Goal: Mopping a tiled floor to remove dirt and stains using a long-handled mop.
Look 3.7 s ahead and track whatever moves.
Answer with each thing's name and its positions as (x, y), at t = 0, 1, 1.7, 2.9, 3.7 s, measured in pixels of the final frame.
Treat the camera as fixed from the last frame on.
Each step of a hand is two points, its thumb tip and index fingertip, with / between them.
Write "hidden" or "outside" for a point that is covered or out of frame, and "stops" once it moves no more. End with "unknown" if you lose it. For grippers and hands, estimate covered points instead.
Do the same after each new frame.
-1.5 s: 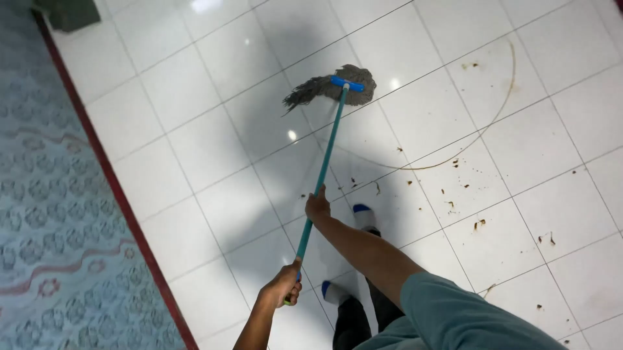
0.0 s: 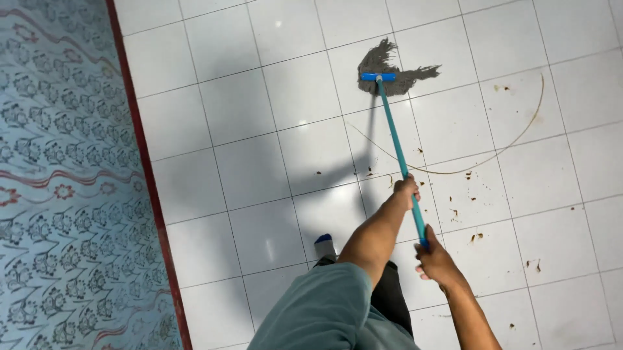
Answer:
string mop with teal handle: (395, 138) (231, 139) (165, 224) (253, 317) (265, 285)
left hand: (411, 181)/(416, 175) (274, 138)/(286, 141) (213, 211)/(225, 208) (300, 279)/(313, 273) (313, 263)/(326, 254)
right hand: (418, 245)/(428, 226) (298, 186)/(296, 171) (237, 252)/(233, 238) outside (393, 343)/(380, 314)

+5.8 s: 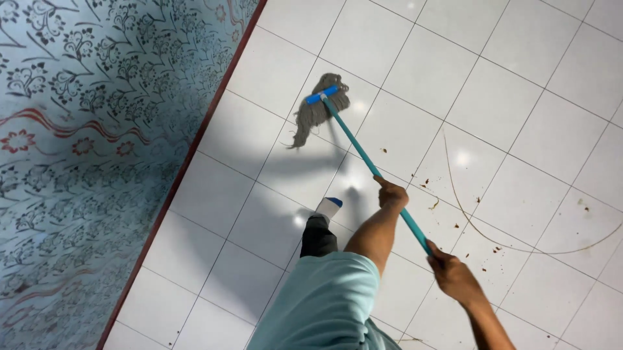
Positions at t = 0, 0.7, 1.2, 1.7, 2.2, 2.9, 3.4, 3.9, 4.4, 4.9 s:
string mop with teal handle: (355, 144) (351, 135) (389, 233) (390, 146) (400, 119) (402, 258) (430, 182) (452, 136) (417, 235) (422, 245)
left hand: (396, 191)/(372, 178) (373, 186)/(356, 171) (412, 292)/(394, 266) (401, 203)/(386, 182) (402, 175)/(390, 158) (400, 329)/(391, 295) (408, 240)/(405, 212) (421, 185)/(417, 167) (390, 291)/(391, 260) (399, 307)/(397, 273)
right hand: (430, 259)/(428, 241) (391, 259)/(390, 239) outside (412, 274)/(414, 255) (413, 242)/(416, 226) outside (398, 309)/(410, 297) (416, 240)/(406, 235) outside outside

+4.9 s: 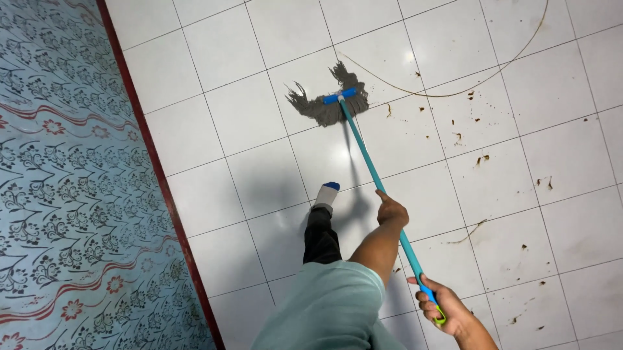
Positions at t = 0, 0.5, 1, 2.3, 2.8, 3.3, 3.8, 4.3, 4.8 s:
string mop with teal handle: (364, 152) (334, 34) (342, 91) (251, 121) (215, 123) (335, 137) (448, 164) (432, 111) (422, 40)
left hand: (398, 214)/(374, 191) (353, 92)/(338, 81) (364, 152)/(348, 135) (307, 136)/(288, 130) (271, 140)/(250, 138) (379, 176)/(356, 162) (472, 207)/(448, 186) (445, 164)/(427, 143) (435, 100)/(418, 84)
right hand: (422, 276)/(410, 280) (365, 132)/(356, 142) (379, 203)/(375, 215) (354, 161)/(355, 151) (312, 165)/(307, 156) (434, 237)/(430, 228) (548, 303)/(538, 284) (500, 231)/(494, 215) (480, 151)/(474, 138)

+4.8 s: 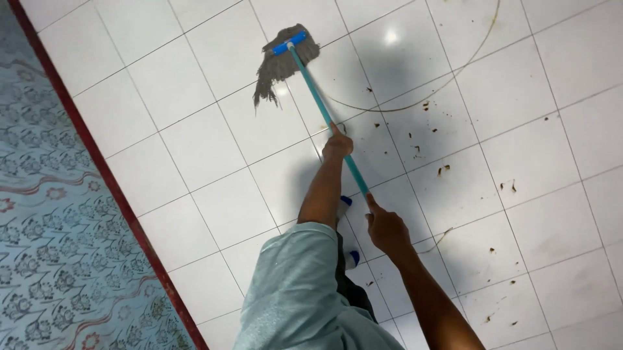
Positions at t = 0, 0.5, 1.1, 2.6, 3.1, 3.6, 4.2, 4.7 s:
string mop with teal handle: (316, 95) (367, 186) (368, 197) (357, 188) (333, 76) (372, 118) (436, 197) (425, 125)
left hand: (347, 145)/(332, 127) (404, 249)/(383, 218) (414, 257)/(390, 222) (393, 252)/(374, 220) (354, 132)/(342, 112) (394, 176)/(378, 153) (470, 261)/(444, 221) (449, 186)/(427, 155)
right hand: (370, 218)/(369, 199) (436, 344)/(437, 315) (453, 347)/(454, 321) (417, 335)/(423, 311) (366, 202)/(370, 186) (427, 260)/(425, 239) outside/(522, 323) (499, 264)/(496, 239)

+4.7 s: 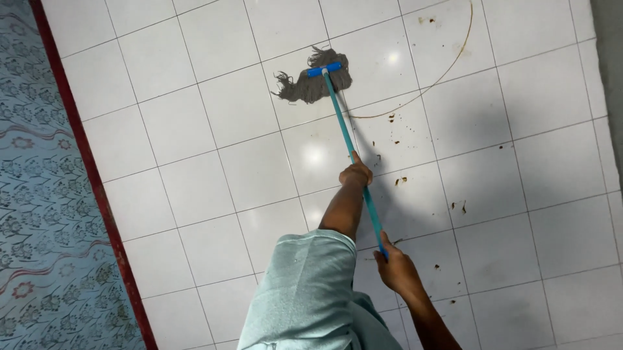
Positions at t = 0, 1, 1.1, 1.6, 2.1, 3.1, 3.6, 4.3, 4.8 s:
string mop with teal handle: (341, 119) (438, 100) (447, 98) (395, 82) (313, 111) (553, 67) (575, 31) outside outside
left hand: (364, 180)/(351, 150) (499, 139)/(460, 124) (517, 124)/(474, 115) (447, 83)/(420, 93) (351, 121)/(337, 125) (559, 100)/(528, 90) outside/(586, 30) outside outside
right hand: (377, 249)/(384, 229) (609, 192)/(587, 177) outside (577, 97)/(566, 87) (441, 139)/(426, 131) outside outside outside outside/(611, 79)

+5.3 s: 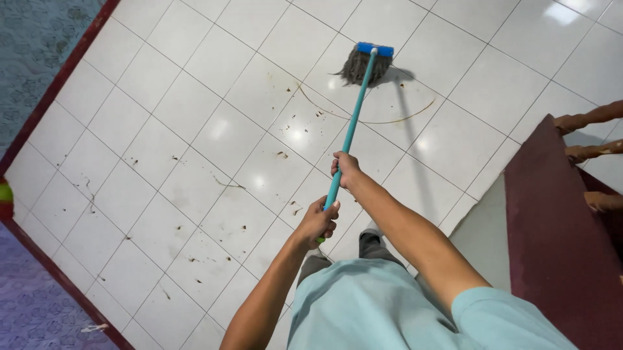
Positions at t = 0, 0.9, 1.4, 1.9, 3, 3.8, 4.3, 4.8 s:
string mop with teal handle: (357, 110) (319, 162) (371, 90) (366, 69) (332, 51) (287, 107) (305, 86) (393, 37)
left hand: (337, 202)/(339, 201) (257, 225)/(267, 232) (341, 143)/(348, 148) (327, 128)/(330, 134) (299, 117)/(301, 122) (241, 179)/(240, 187) (251, 150)/(245, 160) (345, 86)/(343, 97)
right hand: (334, 154)/(336, 158) (298, 188)/(296, 193) (362, 124)/(369, 123) (350, 109)/(360, 107) (321, 92)/(331, 91) (270, 148)/(282, 141) (281, 126)/(294, 121) (373, 78)/(383, 77)

